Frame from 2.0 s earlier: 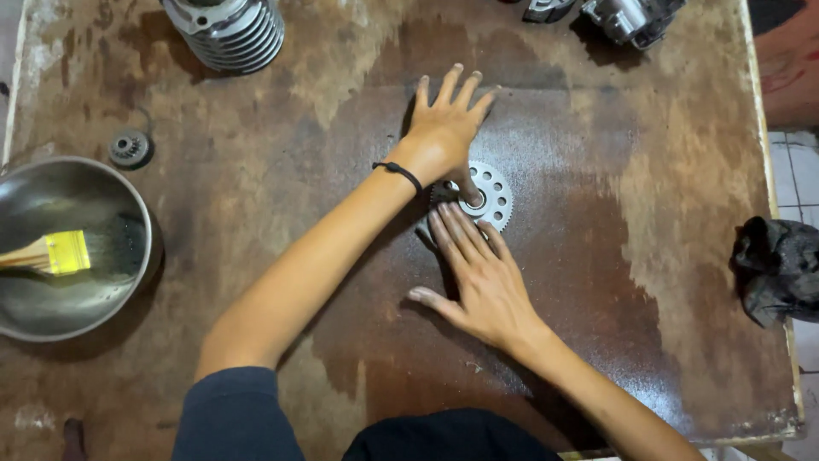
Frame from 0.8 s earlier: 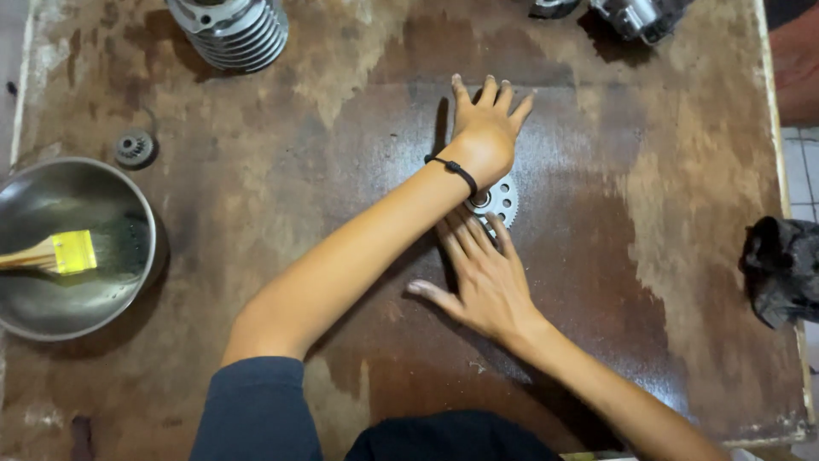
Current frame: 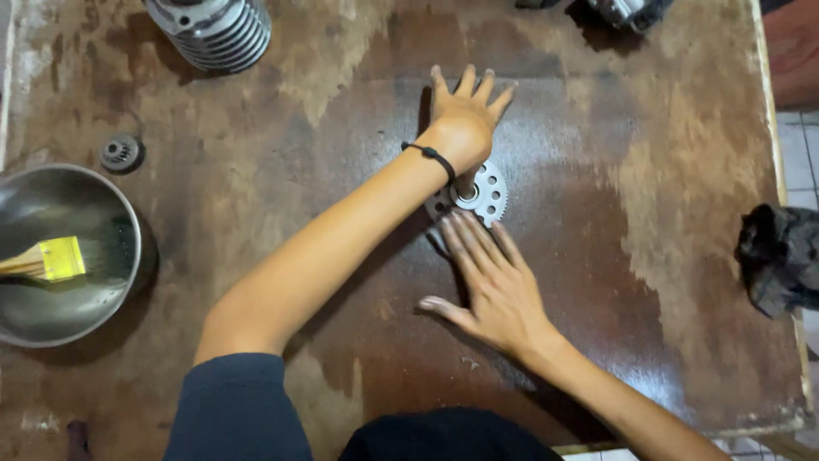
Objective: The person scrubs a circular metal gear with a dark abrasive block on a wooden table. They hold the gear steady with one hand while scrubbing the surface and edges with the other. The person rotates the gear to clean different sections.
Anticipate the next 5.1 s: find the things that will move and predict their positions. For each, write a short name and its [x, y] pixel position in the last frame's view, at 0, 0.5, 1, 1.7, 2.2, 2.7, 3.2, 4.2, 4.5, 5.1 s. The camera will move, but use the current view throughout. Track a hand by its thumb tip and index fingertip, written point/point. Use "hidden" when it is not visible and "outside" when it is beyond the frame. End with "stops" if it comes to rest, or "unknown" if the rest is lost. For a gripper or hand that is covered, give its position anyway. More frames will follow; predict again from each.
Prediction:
dark abrasive block: [450, 234] [436, 229] [432, 221] [450, 233] [446, 226] [442, 217] [453, 221] [447, 227] [445, 228] [492, 213]
left hand: [462, 188]/[509, 87] [463, 200]/[503, 86] [462, 198]/[500, 85] [468, 189]/[487, 150] [465, 185]/[451, 150] [471, 159]/[479, 151] [479, 160]/[526, 89] [465, 173]/[519, 74] [465, 182]/[521, 71] [457, 195]/[509, 67]
right hand: [420, 303]/[451, 218] [411, 297]/[431, 218] [406, 292]/[435, 215] [418, 295]/[447, 219] [415, 288]/[444, 210] [398, 271]/[429, 204] [397, 270]/[429, 200] [419, 292]/[446, 214] [412, 291]/[443, 213] [454, 275]/[492, 200]

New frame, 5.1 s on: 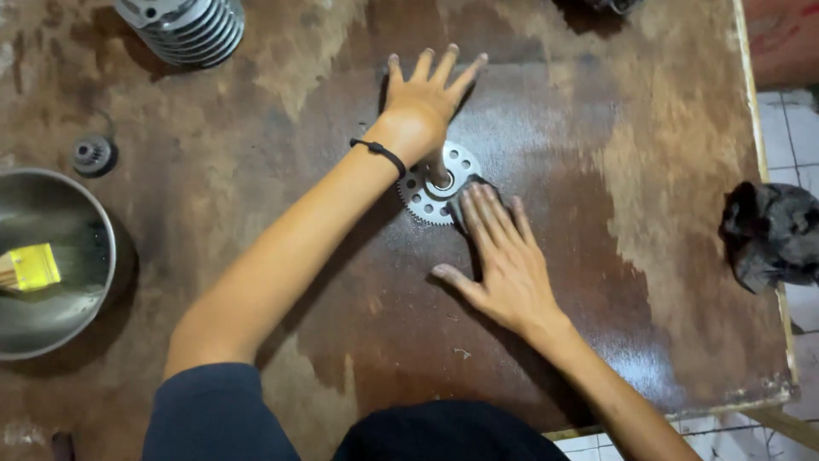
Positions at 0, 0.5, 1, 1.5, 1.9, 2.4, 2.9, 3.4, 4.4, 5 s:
dark abrasive block: [471, 204] [466, 208] [453, 225] [452, 236] [460, 214] [448, 232] [449, 227] [460, 215] [468, 208] [473, 197]
left hand: [436, 187]/[481, 54] [438, 183]/[478, 61] [440, 189]/[474, 60] [440, 191]/[469, 71] [439, 191]/[467, 72] [438, 190]/[457, 86] stops
right hand: [435, 268]/[470, 190] [440, 268]/[467, 196] [437, 292]/[452, 214] [425, 314]/[446, 226] [435, 280]/[459, 201] [425, 304]/[444, 221] [421, 304]/[448, 216] [428, 284]/[461, 201] [443, 273]/[466, 201] [449, 262]/[474, 187]

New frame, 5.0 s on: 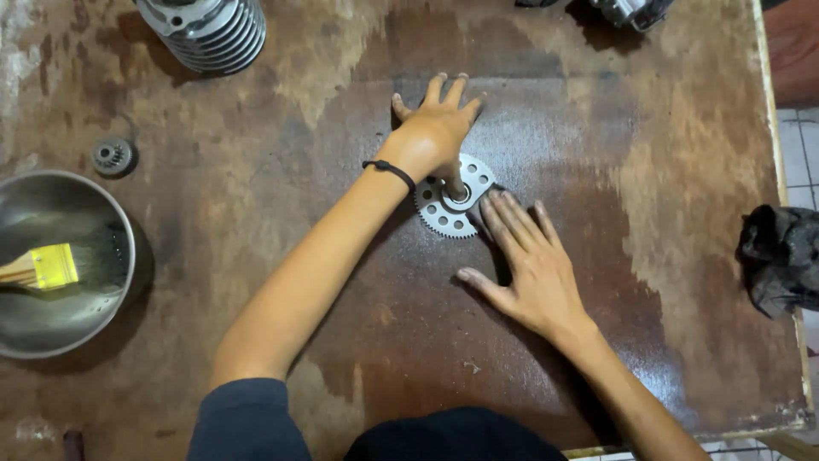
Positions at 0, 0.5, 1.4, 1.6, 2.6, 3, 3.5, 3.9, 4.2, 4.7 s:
dark abrasive block: [489, 210] [467, 238] [473, 234] [469, 243] [480, 229] [481, 228] [484, 226] [479, 234] [481, 229] [496, 214]
right hand: [461, 274]/[489, 200] [447, 303]/[466, 229] [447, 297]/[471, 223] [441, 311]/[468, 227] [452, 292]/[480, 217] [451, 295]/[483, 216] [458, 288]/[481, 220] [452, 299]/[478, 223] [455, 298]/[480, 222] [466, 276]/[493, 202]

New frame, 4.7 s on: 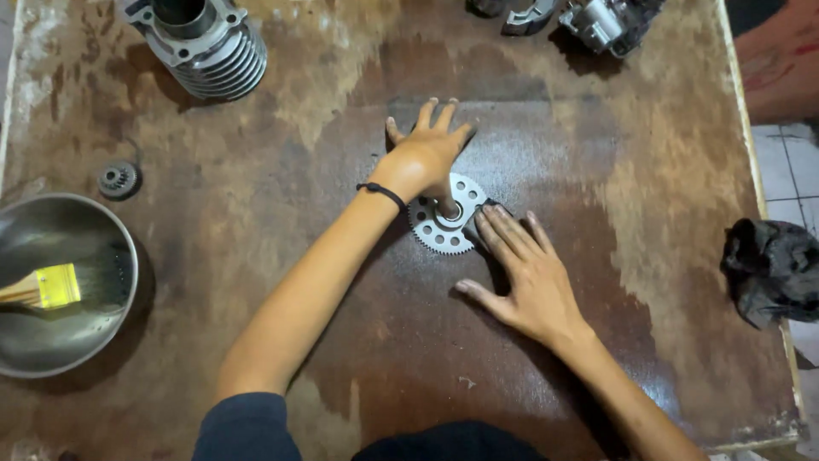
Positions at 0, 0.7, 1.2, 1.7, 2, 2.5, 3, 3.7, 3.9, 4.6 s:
dark abrasive block: [486, 224] [463, 250] [478, 231] [456, 258] [454, 260] [466, 248] [487, 221] [477, 237] [477, 240] [483, 235]
right hand: [460, 285]/[484, 213] [433, 314]/[463, 238] [454, 292]/[474, 221] [438, 318]/[454, 251] [433, 323]/[451, 252] [444, 296]/[466, 239] [468, 267]/[486, 212] [450, 304]/[471, 234] [454, 293]/[474, 230] [452, 295]/[479, 226]

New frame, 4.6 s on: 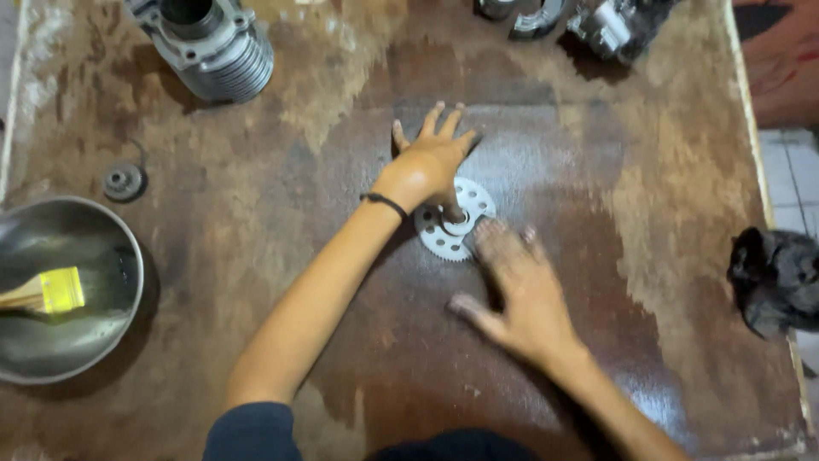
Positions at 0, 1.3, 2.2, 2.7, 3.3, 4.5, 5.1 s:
dark abrasive block: [485, 239] [470, 261] [438, 258] [427, 239] [460, 259] [453, 253] [461, 257]
left hand: [453, 223]/[475, 133] [455, 228]/[476, 138] [452, 228]/[478, 137] [450, 198]/[476, 125] [457, 224]/[464, 140] [437, 194]/[462, 187] [392, 237]/[418, 223]
right hand: [454, 299]/[481, 231] [449, 328]/[467, 252] [415, 324]/[431, 247] [393, 303]/[417, 228] [443, 327]/[455, 248] [435, 316]/[445, 243] [449, 320]/[453, 246]

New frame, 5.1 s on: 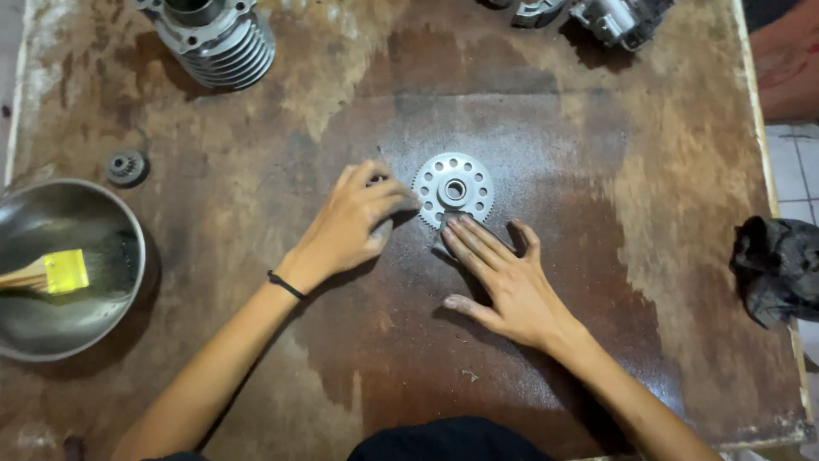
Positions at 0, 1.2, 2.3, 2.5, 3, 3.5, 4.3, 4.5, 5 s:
dark abrasive block: [457, 238] [445, 224] [432, 220] [423, 215] [447, 229] [494, 191] [487, 201] [487, 181] [489, 216]
left hand: [388, 220]/[414, 204] [461, 200]/[458, 70] [456, 205]/[453, 68] [451, 202]/[456, 67] [450, 203]/[441, 69] [450, 202]/[438, 73] [438, 221]/[440, 178] [445, 221]/[439, 184] [451, 225]/[432, 180]
right hand: [444, 302]/[449, 228] [423, 294]/[437, 213] [413, 283]/[425, 207] [405, 278]/[419, 201] [425, 296]/[442, 218] [454, 239]/[484, 175] [431, 260]/[481, 189] [434, 236]/[482, 165] [433, 281]/[480, 206]

